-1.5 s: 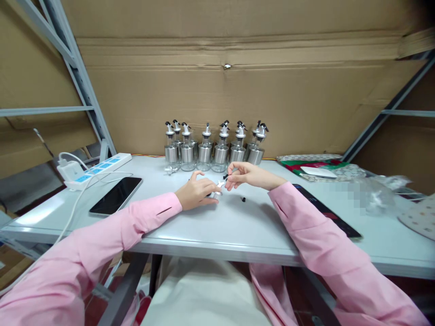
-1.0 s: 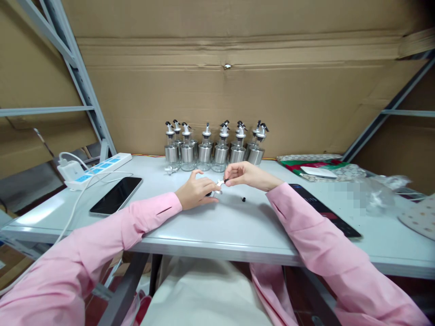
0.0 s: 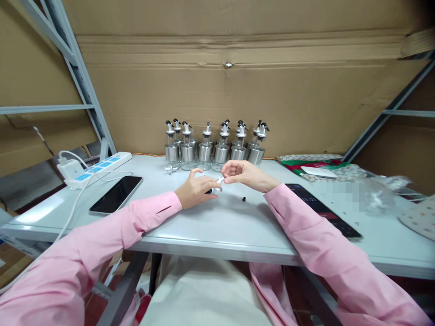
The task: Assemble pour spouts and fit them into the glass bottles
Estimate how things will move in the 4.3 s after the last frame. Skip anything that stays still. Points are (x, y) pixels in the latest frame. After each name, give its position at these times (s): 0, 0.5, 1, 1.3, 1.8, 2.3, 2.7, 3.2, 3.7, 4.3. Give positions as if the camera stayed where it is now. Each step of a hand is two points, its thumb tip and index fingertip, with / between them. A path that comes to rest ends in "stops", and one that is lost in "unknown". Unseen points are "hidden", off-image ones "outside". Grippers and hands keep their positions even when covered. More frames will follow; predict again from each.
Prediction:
silver pour spout: (218, 185) (223, 187) (223, 173) (225, 167) (225, 165) (221, 171) (219, 173) (217, 176) (216, 180) (217, 181)
black round stopper: (209, 191) (209, 191) (209, 191) (207, 190) (208, 189) (213, 176) (214, 177) (212, 181) (212, 184) (213, 186)
left hand: (217, 197)/(219, 187) (215, 198)/(222, 190) (211, 192)/(217, 173) (201, 186)/(209, 189) (207, 189)/(211, 190) (212, 183)/(208, 180) (213, 185)/(208, 183) (214, 188)/(210, 179) (214, 192)/(219, 177) (216, 192)/(216, 182)
right hand: (224, 183)/(222, 175) (229, 192)/(224, 182) (227, 176)/(228, 170) (230, 165)/(230, 162) (231, 163)/(231, 160) (224, 170)/(225, 167) (222, 173)/(220, 170) (220, 175)/(217, 174) (220, 178)/(216, 176) (218, 181)/(214, 178)

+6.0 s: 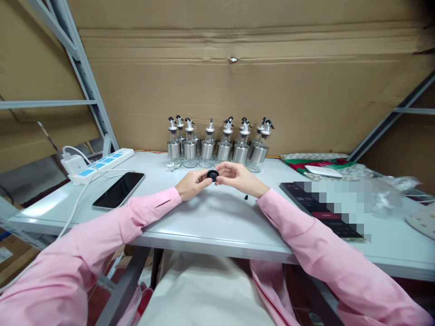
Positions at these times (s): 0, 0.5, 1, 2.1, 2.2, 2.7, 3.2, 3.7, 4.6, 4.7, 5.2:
silver pour spout: (213, 172) (213, 176) (214, 166) (215, 172) (215, 172) (215, 171) (216, 171) (217, 172) (220, 171) (221, 169) (228, 96)
black round stopper: (212, 176) (212, 179) (213, 170) (211, 181) (211, 181) (211, 179) (211, 182) (212, 183) (214, 182) (216, 178) (232, 106)
black spout lever: hidden hidden hidden (222, 164) (220, 163) (218, 166) (219, 166) (220, 168) (222, 168) (225, 166) (225, 89)
left hand: (213, 180)/(210, 184) (210, 185)/(200, 188) (215, 180)/(215, 167) (214, 187)/(218, 178) (213, 186)/(217, 178) (213, 184)/(217, 176) (213, 186)/(218, 180) (216, 189)/(220, 182) (214, 185)/(222, 181) (214, 183)/(222, 174) (191, 164)/(194, 151)
right hand: (215, 182)/(216, 174) (219, 185)/(216, 179) (217, 178)/(218, 170) (224, 171)/(228, 171) (223, 169)/(228, 168) (220, 172)/(226, 171) (223, 169)/(224, 169) (225, 173)/(222, 169) (223, 174)/(217, 169) (224, 168)/(222, 165) (221, 97)/(225, 103)

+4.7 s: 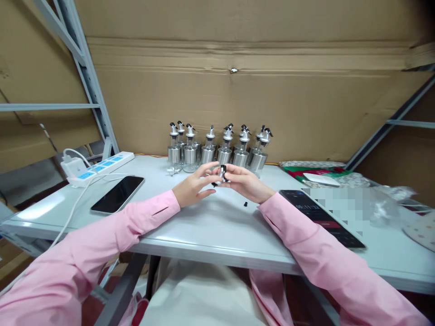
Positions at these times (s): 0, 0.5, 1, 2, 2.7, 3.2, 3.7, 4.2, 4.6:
silver pour spout: (221, 175) (229, 105) hidden hidden (230, 142) (225, 151) (226, 159) (224, 155) (220, 139)
black round stopper: (215, 184) (232, 114) hidden hidden (228, 151) (224, 160) (224, 166) (223, 163) (218, 149)
black spout lever: (224, 172) (226, 98) hidden hidden hidden hidden hidden hidden hidden
glass bottle with steel sleeve: hidden hidden hidden (225, 171) (218, 190) (219, 191) (220, 194) (219, 185) (211, 173)
left hand: (213, 189)/(222, 180) (191, 170)/(194, 156) (193, 193)/(196, 187) (227, 194)/(217, 157) (223, 211)/(219, 184) (224, 212)/(219, 185) (227, 215)/(220, 187) (223, 203)/(218, 174) (198, 192)/(199, 172)
right hand: (224, 174)/(221, 172) (222, 105)/(225, 111) (212, 136)/(215, 130) unknown

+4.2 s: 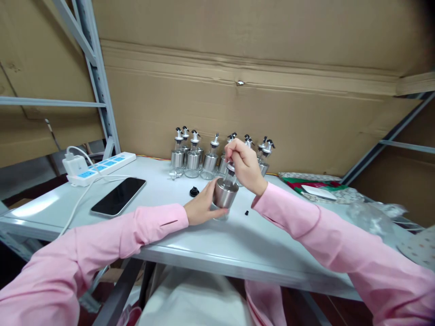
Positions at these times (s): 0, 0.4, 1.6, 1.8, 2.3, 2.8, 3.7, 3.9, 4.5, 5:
silver pour spout: (232, 165) (227, 148) (217, 141) stops
black round stopper: (231, 172) (224, 158) (216, 147) stops
glass bottle with steel sleeve: (225, 194) (216, 181) (209, 165) stops
silver pour spout: (173, 175) (173, 175) hidden hidden (213, 185) (218, 196) (218, 197) (219, 196) (218, 194) (221, 193)
small black spout tip: (247, 213) (247, 213) (247, 213) (247, 213) (247, 213) (247, 213) (226, 192) (228, 191) (223, 192) (227, 188)
left hand: (227, 212)/(223, 183) (201, 199)/(203, 179) (179, 178)/(185, 172) (175, 180)/(182, 177) (206, 191)/(211, 192) (214, 208)/(222, 199) (213, 211)/(219, 204) (213, 211)/(220, 203) (212, 207)/(220, 201) (195, 192)/(198, 184)
right hand: (231, 152)/(230, 158) (218, 167)/(217, 151) (218, 172)/(212, 160) (219, 180)/(213, 175) (219, 184)/(217, 182) (224, 192)/(223, 190) (231, 194)/(228, 196) (228, 190)/(224, 189) (224, 189)/(216, 192) (227, 182)/(223, 188)

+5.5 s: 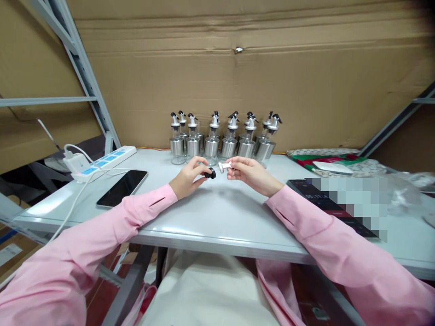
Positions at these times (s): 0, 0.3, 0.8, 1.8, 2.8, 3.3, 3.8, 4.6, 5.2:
silver pour spout: (224, 167) (222, 169) (223, 172) (220, 183) (213, 170) (214, 170) (211, 169) (210, 174) (211, 176)
black round stopper: (210, 173) (214, 172) (217, 175) (215, 187) (211, 175) (213, 175) (211, 173) (209, 178) (210, 180)
left hand: (205, 176)/(210, 174) (208, 178)/(214, 176) (209, 181)/(214, 176) (212, 192)/(220, 182) (213, 181)/(213, 169) (214, 180)/(211, 170) (210, 178)/(205, 182) (208, 183)/(206, 187) (208, 186)/(207, 189)
right hand: (228, 165)/(227, 165) (227, 167)/(226, 167) (228, 170)/(225, 169) (224, 177)/(220, 177) (217, 175)/(216, 173) (218, 181)/(215, 174) (212, 178)/(215, 172) (212, 183)/(209, 176) (215, 185)/(207, 179)

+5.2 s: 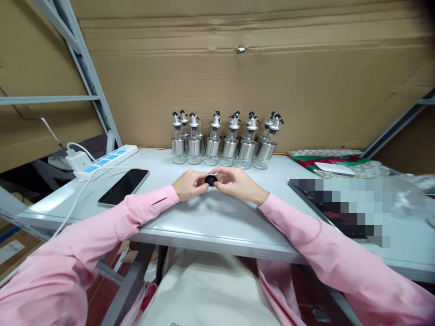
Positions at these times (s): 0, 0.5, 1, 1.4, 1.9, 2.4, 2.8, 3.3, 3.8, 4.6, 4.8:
silver pour spout: (212, 176) (212, 177) (213, 189) (212, 188) (208, 159) (211, 173) (209, 171) (209, 177) stops
black round stopper: (211, 180) (211, 182) (212, 183) (211, 183) (206, 166) (210, 182) (203, 178) stops
black spout lever: hidden hidden hidden hidden hidden (234, 171) (220, 179) (215, 179) (216, 171) (217, 177) (216, 177)
left hand: (209, 186)/(207, 188) (208, 188)/(206, 191) (209, 190)/(204, 192) (209, 187)/(203, 189) (207, 176)/(207, 163) (206, 186)/(214, 179) (198, 183)/(208, 180) (199, 183)/(204, 181) (211, 182)/(207, 179) stops
right hand: (216, 185)/(208, 178) (215, 187)/(209, 181) (218, 190)/(214, 185) (216, 188)/(215, 184) (208, 173)/(214, 171) (238, 172)/(231, 170) (224, 181)/(221, 183) (218, 181)/(219, 179) (217, 171)/(215, 169) (216, 176)/(215, 172) (216, 176)/(214, 172)

